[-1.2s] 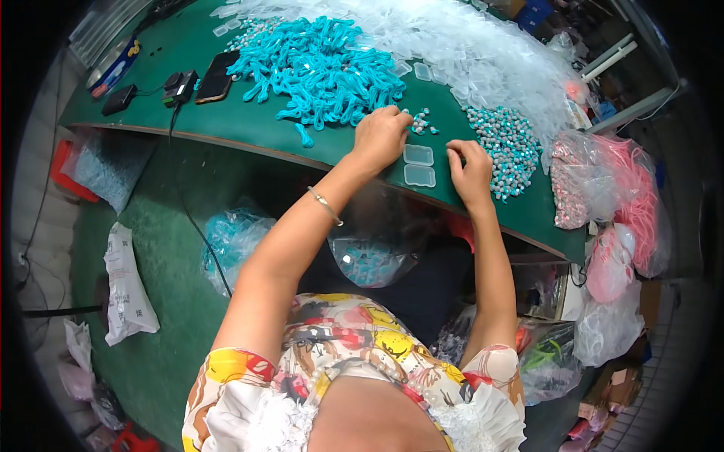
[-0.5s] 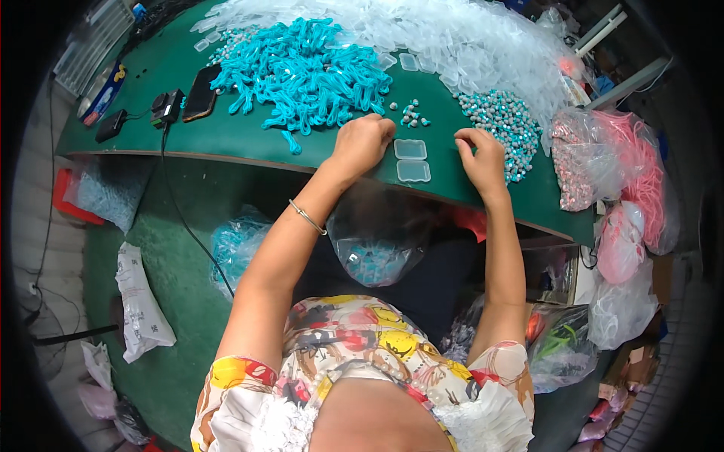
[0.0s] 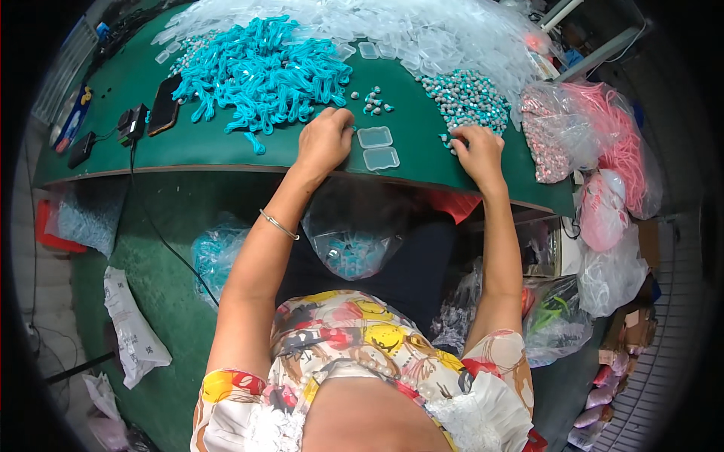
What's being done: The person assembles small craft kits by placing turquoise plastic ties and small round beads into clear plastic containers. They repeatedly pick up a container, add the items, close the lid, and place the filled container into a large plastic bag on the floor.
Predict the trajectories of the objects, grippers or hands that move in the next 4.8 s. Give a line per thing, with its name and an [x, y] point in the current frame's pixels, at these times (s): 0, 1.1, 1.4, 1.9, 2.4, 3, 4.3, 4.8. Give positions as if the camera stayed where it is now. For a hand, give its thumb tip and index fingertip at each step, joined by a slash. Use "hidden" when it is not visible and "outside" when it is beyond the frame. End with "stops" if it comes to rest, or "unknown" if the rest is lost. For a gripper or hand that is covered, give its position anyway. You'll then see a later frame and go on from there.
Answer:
clear hinged plastic container: [378, 148] [383, 155] [381, 153] [378, 149] [382, 149] [382, 162] hidden hidden
clear hinged plastic container: hidden hidden hidden hidden hidden hidden [413, 96] [383, 148]
bundled turquoise tie: hidden [335, 114] [349, 115] [378, 153] [383, 155] hidden hidden hidden
small grey and turquoise bead: [449, 145] [388, 158] [388, 158] hidden hidden hidden hidden hidden
left hand: [348, 129]/[349, 121] [379, 172]/[373, 146] [380, 172]/[373, 146] [376, 172]/[370, 146] [376, 172]/[370, 145] [374, 162]/[366, 156] [353, 108]/[356, 105] [348, 124]/[346, 116]
right hand: [454, 141]/[454, 134] [349, 113]/[344, 108] [364, 116]/[358, 109] [395, 150]/[391, 147] [389, 136]/[386, 125] [384, 167]/[382, 154] [436, 82]/[427, 73] [437, 125]/[434, 121]

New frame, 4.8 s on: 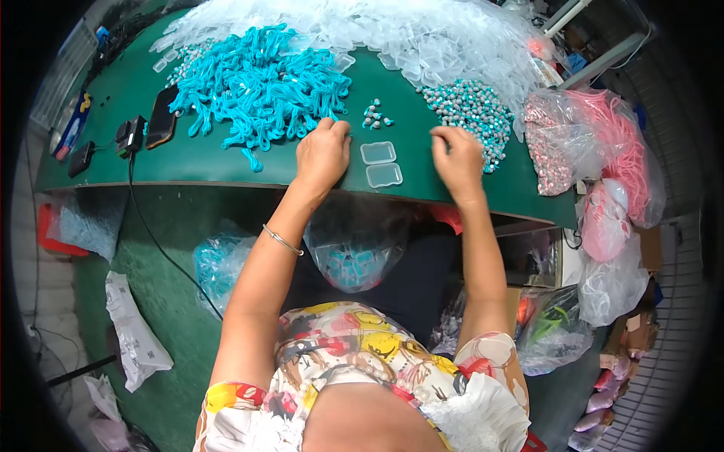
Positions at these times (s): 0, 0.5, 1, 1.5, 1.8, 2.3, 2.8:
bundled turquoise tie: hidden hidden hidden [345, 113] [372, 154] [367, 165] [374, 170]
small grey and turquoise bead: hidden [402, 166] [390, 177] [380, 178] [380, 178] hidden hidden
left hand: [347, 138]/[344, 130] [376, 175]/[373, 167] [380, 186]/[372, 171] [371, 189]/[363, 164] [370, 191]/[362, 163] [367, 186]/[358, 155] [366, 188]/[360, 163]
right hand: [437, 138]/[435, 134] [410, 168]/[410, 167] [394, 176]/[394, 170] [351, 116]/[349, 109] [395, 155]/[388, 148] [392, 168]/[382, 163] [387, 150]/[383, 137]

